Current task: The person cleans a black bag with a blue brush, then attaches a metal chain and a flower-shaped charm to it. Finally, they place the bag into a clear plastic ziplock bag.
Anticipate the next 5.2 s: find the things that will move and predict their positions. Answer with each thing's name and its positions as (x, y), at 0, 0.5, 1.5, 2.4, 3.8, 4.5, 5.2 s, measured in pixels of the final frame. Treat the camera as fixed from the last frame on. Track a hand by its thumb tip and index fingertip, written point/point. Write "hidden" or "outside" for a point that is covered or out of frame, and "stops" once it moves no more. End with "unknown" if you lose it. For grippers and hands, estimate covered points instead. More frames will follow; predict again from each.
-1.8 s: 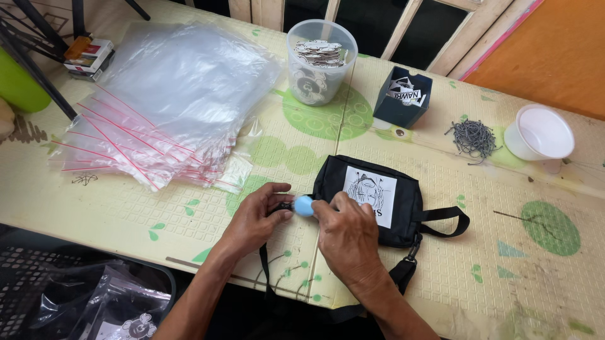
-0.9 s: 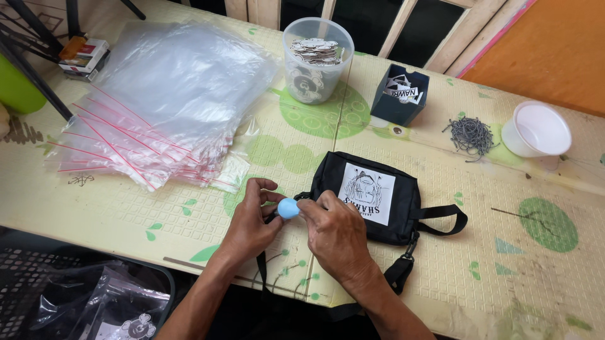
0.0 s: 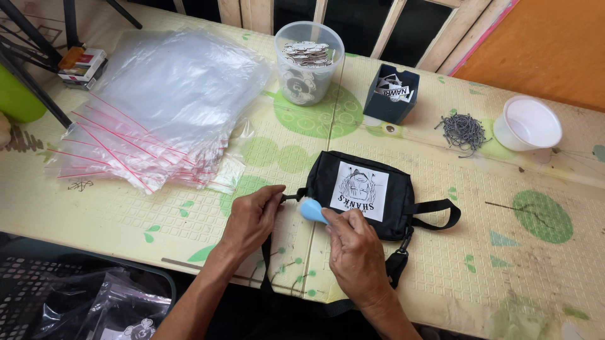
blue brush: (321, 216) (297, 209) (325, 184) (343, 240) (461, 248) (478, 238) (407, 243)
left hand: (279, 198)/(285, 187) (277, 197)/(286, 196) (278, 196)/(282, 192) (290, 216)/(286, 211) (315, 207)/(313, 198) (327, 229)/(328, 215) (335, 209)/(321, 215)
right hand: (328, 227)/(324, 208) (304, 220)/(300, 201) (333, 195)/(327, 182) (345, 242)/(333, 236) (468, 269)/(459, 247) (474, 247)/(477, 240) (393, 259)/(393, 243)

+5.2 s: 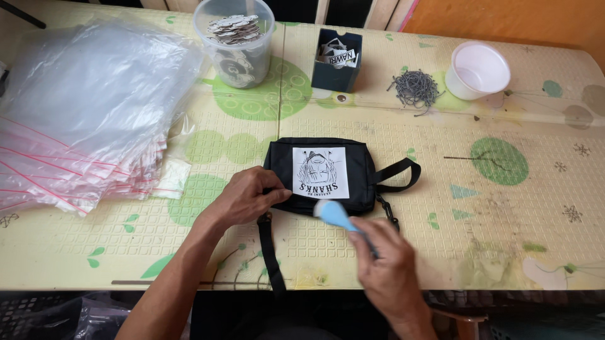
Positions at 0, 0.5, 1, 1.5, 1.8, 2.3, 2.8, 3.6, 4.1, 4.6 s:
black bag with white label and strap: (320, 176) (318, 175) (319, 175) (321, 175) (321, 175) (322, 173) (322, 171) (321, 173) (320, 172) (319, 163)
blue brush: (348, 224) (385, 228) (375, 205) (445, 195) (447, 206) stops
left hand: (290, 194)/(276, 203) (286, 192)/(280, 198) (288, 194)/(286, 198) (292, 206)/(289, 202) (319, 209)/(321, 196) (316, 193)/(315, 191) (315, 191)/(315, 188) (318, 194)/(316, 190) (322, 195)/(316, 196) (347, 204)/(331, 180)
right hand: (351, 236)/(349, 220) (389, 240)/(390, 230) (377, 217)/(381, 205) (441, 206)/(455, 197) (388, 232)/(398, 232) (347, 213)/(344, 204) (333, 216)/(337, 214) (345, 202)/(352, 208) (377, 183)/(374, 170) (371, 180)/(370, 161)

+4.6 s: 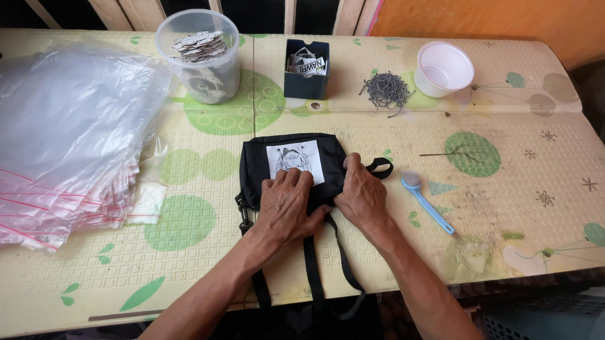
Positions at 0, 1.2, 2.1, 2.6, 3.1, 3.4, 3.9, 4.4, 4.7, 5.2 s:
left hand: (326, 213)/(308, 191) (309, 196)/(305, 186) (309, 203)/(303, 186) (303, 192)/(302, 186) (299, 187)/(299, 185) (301, 188)/(298, 186) (311, 198)/(304, 184) (318, 206)/(298, 187) (296, 266)/(293, 250) (281, 275)/(281, 242)
right hand: (349, 186)/(346, 167) (337, 187)/(336, 179) (338, 196)/(338, 177) (332, 189)/(341, 170) (297, 200)/(336, 174) (339, 182)/(342, 170) (333, 197)/(343, 176) (345, 193)/(348, 175) (352, 184)/(351, 172) (354, 183)/(350, 168)

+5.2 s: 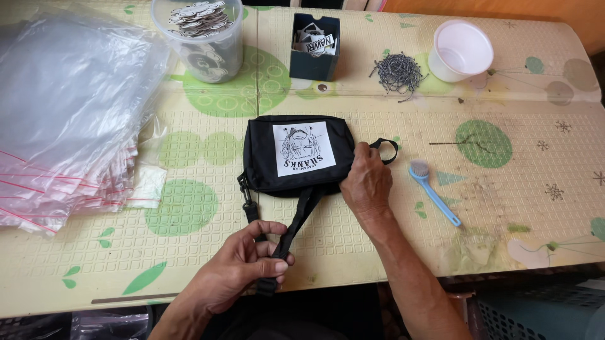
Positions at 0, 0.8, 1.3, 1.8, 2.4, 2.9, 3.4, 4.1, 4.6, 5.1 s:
left hand: (286, 267)/(286, 233) (306, 263)/(308, 228) (328, 241)/(319, 216) (313, 188)/(316, 169) (309, 180)/(314, 172) (310, 182)/(315, 176) (318, 175)/(319, 168) (316, 177)/(318, 174) (312, 182)/(316, 176) (313, 186)/(313, 182)
right hand: (361, 172)/(358, 157) (306, 193)/(352, 160) (358, 175)/(354, 160) (350, 170)/(353, 156) (331, 192)/(341, 191) (355, 167)/(357, 152) (333, 207)/(352, 200) (344, 178)/(351, 177) (353, 180)/(365, 154) (350, 178)/(352, 180)

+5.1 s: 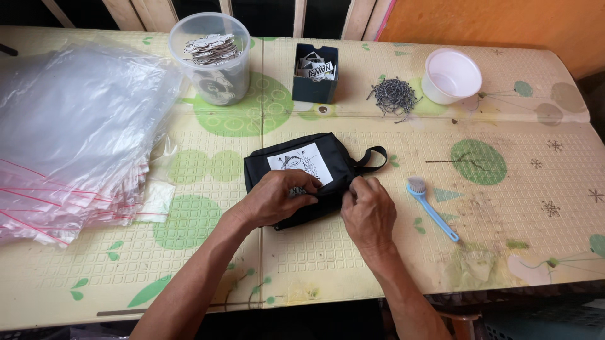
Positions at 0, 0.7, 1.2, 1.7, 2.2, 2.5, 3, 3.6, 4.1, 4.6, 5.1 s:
left hand: (315, 198)/(315, 195) (283, 157)/(301, 172) (283, 156)/(300, 172) (293, 165)/(299, 183) (315, 218)/(310, 195) (309, 209)/(314, 203) (306, 221)/(313, 216) (315, 218)/(312, 215) (314, 211)/(311, 210) (318, 203)/(308, 204) (305, 223)/(307, 211)
right hand: (350, 192)/(353, 194) (277, 223)/(286, 224) (269, 222)/(277, 228) (272, 221)/(279, 229) (331, 214)/(345, 208) (348, 202)/(354, 206) (332, 184)/(348, 172) (340, 213)/(363, 186) (350, 206)/(354, 208) (307, 219)/(320, 219) (311, 218)/(316, 225)

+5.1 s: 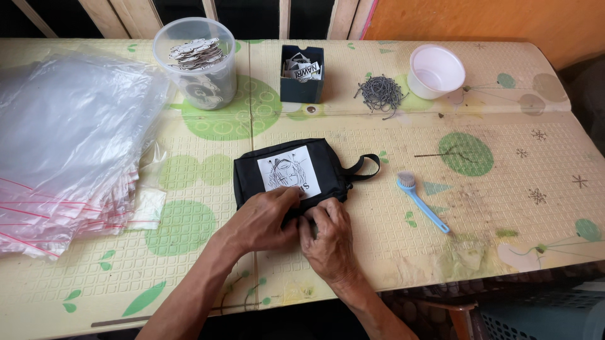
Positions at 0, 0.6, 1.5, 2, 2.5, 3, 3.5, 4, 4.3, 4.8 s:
black bag with white label and strap: (288, 180) (283, 184) (280, 181) (279, 181) (279, 182) (278, 182) (278, 181) (273, 180) stops
left hand: (297, 221)/(298, 210) (285, 223)/(294, 215) (306, 205)/(309, 207) (306, 203)/(313, 206) (305, 203)/(308, 207) (303, 202)/(308, 206) (307, 204)/(313, 205) (304, 204)/(314, 203) (309, 207)/(311, 199) (324, 171)/(310, 176)
right hand: (303, 217)/(308, 223) (336, 210)/(345, 214) (327, 212)/(341, 203) (336, 204)/(340, 186) (335, 197)/(340, 189) (319, 209)/(331, 209) (329, 203)/(333, 207) (330, 205)/(333, 211) (318, 214)/(324, 206) (397, 123)/(393, 123)

